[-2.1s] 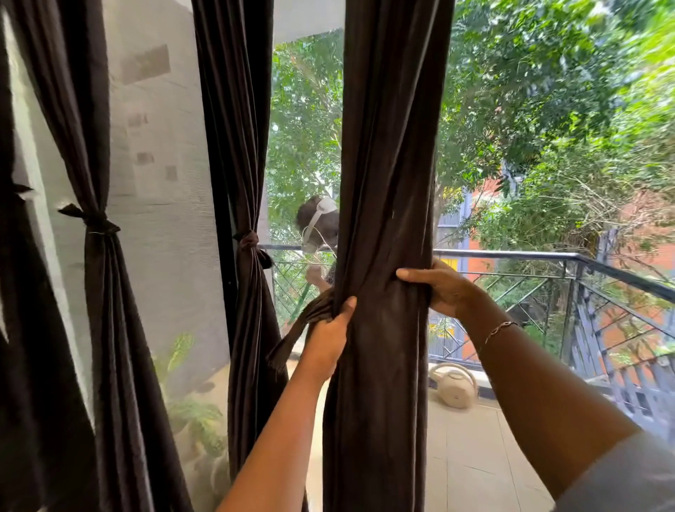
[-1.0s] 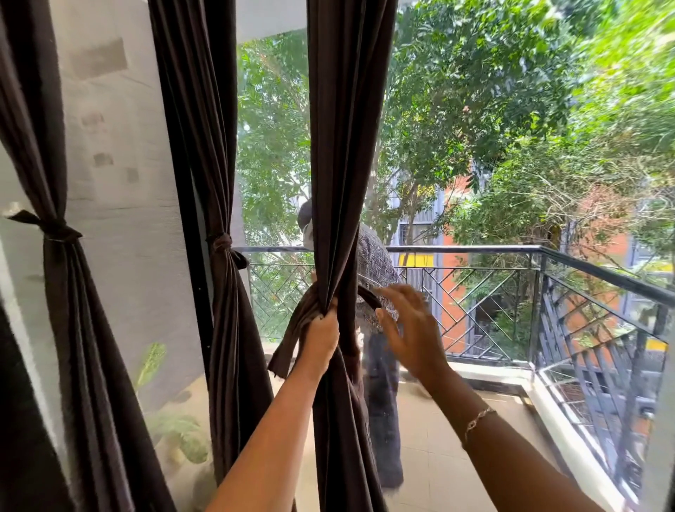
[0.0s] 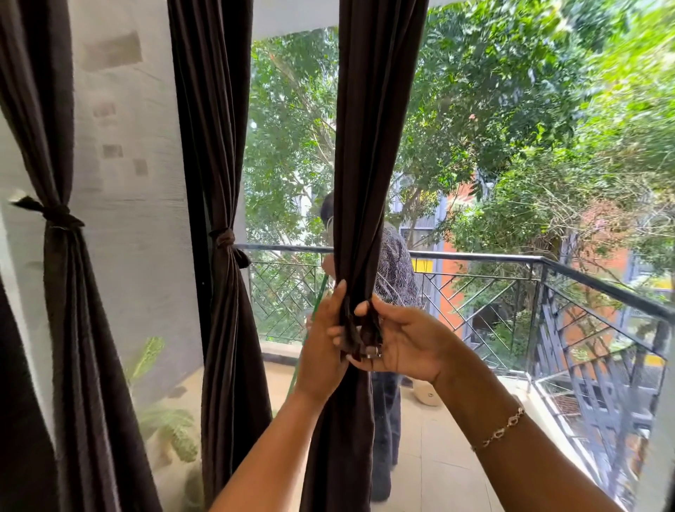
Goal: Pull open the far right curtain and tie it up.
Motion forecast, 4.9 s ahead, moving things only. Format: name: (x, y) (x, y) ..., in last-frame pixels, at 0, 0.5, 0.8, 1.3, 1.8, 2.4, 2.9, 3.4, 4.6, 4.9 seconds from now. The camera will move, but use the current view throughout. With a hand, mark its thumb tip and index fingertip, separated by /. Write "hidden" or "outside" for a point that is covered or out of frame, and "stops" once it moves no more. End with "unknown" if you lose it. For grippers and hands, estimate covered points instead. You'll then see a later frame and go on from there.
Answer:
dark brown curtain: (355, 296) (363, 292) (369, 276) (372, 288) (372, 288) (365, 285) (373, 290) (386, 298) (394, 295) (388, 290)
brown fabric curtain tie: (356, 333) (366, 318) (382, 318) (380, 331) (375, 306) (367, 296) (374, 303) (385, 323) (392, 307) (392, 307)
left hand: (346, 316)/(348, 282) (344, 293)/(358, 298) (389, 298)/(370, 308) (375, 301)/(383, 320) (381, 323)/(368, 316) (368, 325)/(365, 309) (391, 311)/(377, 330) (390, 317)/(393, 335) (404, 422)/(407, 401) (393, 435)/(390, 419)
right hand: (370, 298)/(354, 312) (365, 306)/(354, 331) (377, 334)/(373, 342) (384, 358)/(380, 358) (379, 275)/(378, 281) (366, 252)/(372, 279) (386, 267)/(380, 283) (386, 343)/(394, 342) (381, 364)/(399, 354) (369, 404)/(386, 382)

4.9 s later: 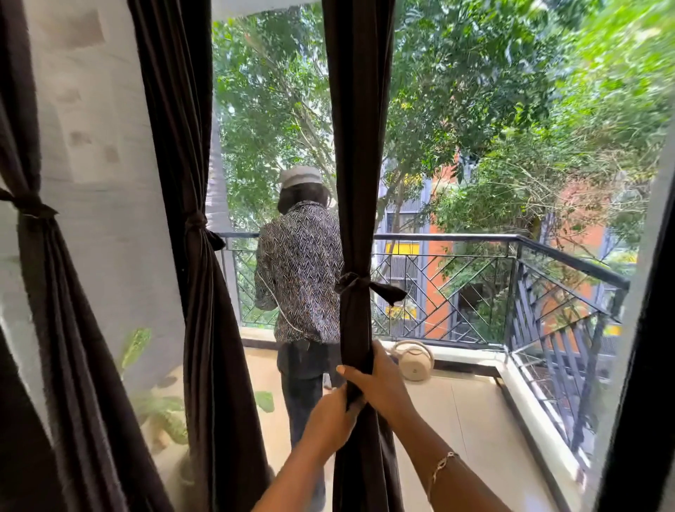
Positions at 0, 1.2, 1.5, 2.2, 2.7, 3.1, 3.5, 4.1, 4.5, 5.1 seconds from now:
dark brown curtain: (355, 266) (348, 156) (348, 101) (464, 21) outside outside outside outside stops
left hand: (361, 396)/(360, 384) (364, 37)/outside outside outside outside outside outside outside (641, 402)/(603, 319) outside
right hand: (337, 369)/(354, 350) (335, 10)/outside outside outside outside outside outside outside (627, 385)/outside outside

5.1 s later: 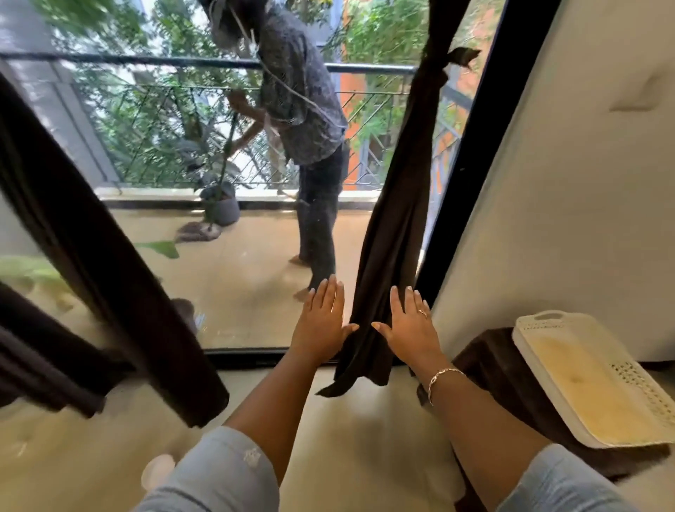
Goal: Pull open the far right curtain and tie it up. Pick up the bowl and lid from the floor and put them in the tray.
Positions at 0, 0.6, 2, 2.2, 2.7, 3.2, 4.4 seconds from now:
small white bowl: (158, 472) (158, 472) (158, 472) (158, 472) (158, 473) (144, 461) (127, 356)
left hand: (356, 320)/(339, 280) (235, 415)/(199, 380) (82, 480)/(59, 462) (116, 475)/(95, 464) (123, 475)/(138, 482) (109, 461)/(127, 468) (83, 335)/(115, 348)
right hand: (373, 319)/(395, 283) (256, 389)/(263, 346) (116, 463)/(130, 427) (142, 467)/(152, 437) (175, 464)/(178, 452) (161, 454)/(159, 453) (157, 368)/(154, 356)

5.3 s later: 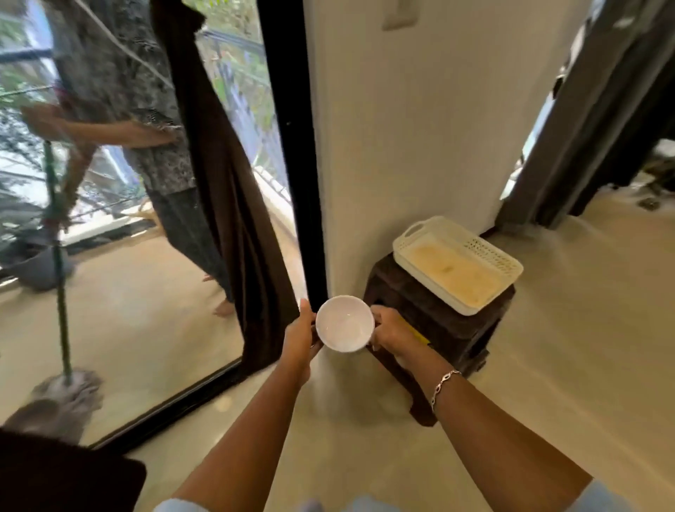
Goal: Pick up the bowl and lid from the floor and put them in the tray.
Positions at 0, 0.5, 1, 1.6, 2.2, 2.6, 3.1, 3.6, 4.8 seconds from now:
small white bowl: (345, 323) (414, 255) (462, 249) (470, 280) (468, 287) (468, 288) (468, 288) (468, 288) hidden
left hand: (307, 301)/(327, 317) (388, 230)/(397, 248) (448, 220)/(449, 243) (462, 252)/(463, 267) (469, 267)/(458, 278) (448, 267)/(441, 248) (402, 250)/(393, 228) (338, 321)/(312, 297) outside
right hand: (372, 345)/(359, 319) (432, 277)/(430, 263) (472, 271)/(475, 265) (475, 298)/(479, 299) (468, 295)/(477, 295) (459, 273)/(478, 261) (425, 249)/(441, 232) (368, 308)/(371, 281) outside

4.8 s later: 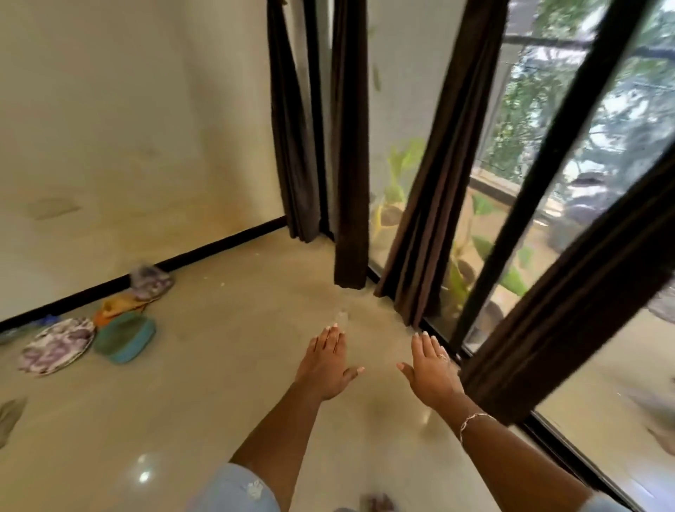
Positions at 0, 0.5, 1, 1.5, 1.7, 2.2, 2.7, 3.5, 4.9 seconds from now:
clear cut-glass cup: (342, 317) (342, 317) (342, 317) (342, 317) (342, 317) (342, 317) (339, 314) (338, 281) (381, 247)
left hand: (360, 362)/(341, 327) (328, 273)/(313, 254) (341, 235)/(332, 222) (330, 221)/(332, 213) (331, 238)/(336, 231) (337, 294)/(337, 286) (340, 311)/(340, 306) (333, 274)/(338, 273) (378, 213)/(375, 225)
right hand: (399, 358)/(416, 329) (358, 279)/(367, 252) (360, 245)/(371, 226) (347, 237)/(365, 223) (344, 252)/(362, 242) (340, 301)/(353, 289) (340, 321)/(347, 305) (338, 284)/(348, 270) (362, 240)/(398, 235)

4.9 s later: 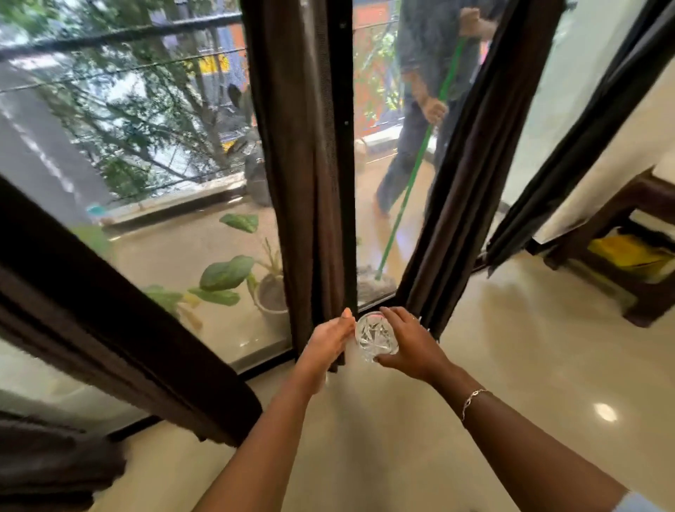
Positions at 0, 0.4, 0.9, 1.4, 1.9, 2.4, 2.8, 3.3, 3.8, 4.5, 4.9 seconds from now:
clear cut-glass cup: (376, 334) (538, 301) (659, 253) outside outside outside outside outside outside outside outside
left hand: (354, 313)/(365, 326) (526, 278)/(535, 293) (650, 220)/(660, 240) outside outside outside outside outside outside outside outside
right hand: (373, 356)/(380, 303) (530, 320)/(538, 275) (643, 267)/(657, 236) (672, 195)/outside outside outside outside outside outside outside outside

